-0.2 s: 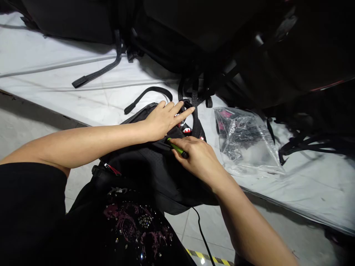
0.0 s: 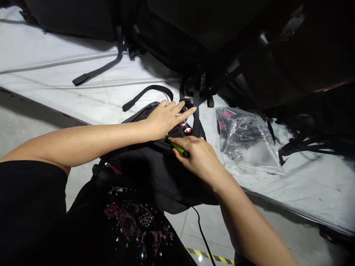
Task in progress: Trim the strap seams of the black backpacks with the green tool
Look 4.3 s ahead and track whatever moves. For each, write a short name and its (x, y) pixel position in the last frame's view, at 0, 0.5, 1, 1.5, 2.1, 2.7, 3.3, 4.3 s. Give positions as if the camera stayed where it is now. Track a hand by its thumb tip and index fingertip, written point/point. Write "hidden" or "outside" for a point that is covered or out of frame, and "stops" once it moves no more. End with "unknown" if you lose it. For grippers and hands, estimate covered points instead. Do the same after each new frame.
green trimming tool: (179, 148) (180, 151) (182, 150) (177, 147) (155, 146) (146, 152) stops
black shark-print backpack: (155, 163) (156, 165) (156, 164) (156, 164) (157, 171) (161, 177) (163, 179) (157, 175)
right hand: (243, 148)/(237, 142) (244, 148)/(239, 144) (243, 148)/(237, 140) (242, 147)/(236, 138) (227, 141)/(223, 131) (221, 138)/(217, 128) (219, 136)/(215, 127) (218, 137)/(214, 129)

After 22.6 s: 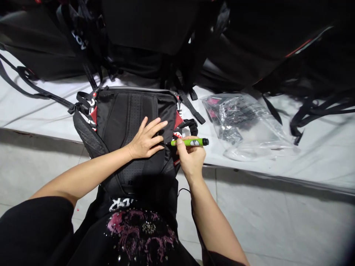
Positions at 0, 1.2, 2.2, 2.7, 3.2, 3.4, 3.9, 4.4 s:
green trimming tool: (190, 142) (187, 146) hidden hidden (214, 187) (164, 174) (168, 177) (174, 162)
black shark-print backpack: (133, 140) (135, 149) (161, 186) (170, 194) (179, 203) (151, 210) (156, 192) (155, 184)
left hand: (230, 147)/(228, 140) (230, 145)/(229, 139) (235, 142)/(235, 133) unknown

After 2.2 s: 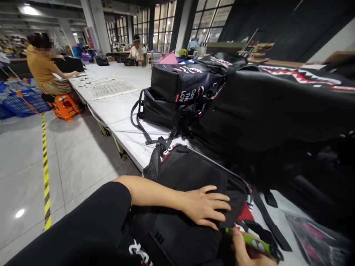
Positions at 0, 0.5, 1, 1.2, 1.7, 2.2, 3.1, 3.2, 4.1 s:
green trimming tool: hidden hidden (238, 259) (206, 197) (213, 203) (222, 193) (218, 189) (218, 192) (221, 192)
black shark-print backpack: (191, 203) (192, 219) (193, 238) (181, 217) (194, 206) (197, 198) (200, 195) stops

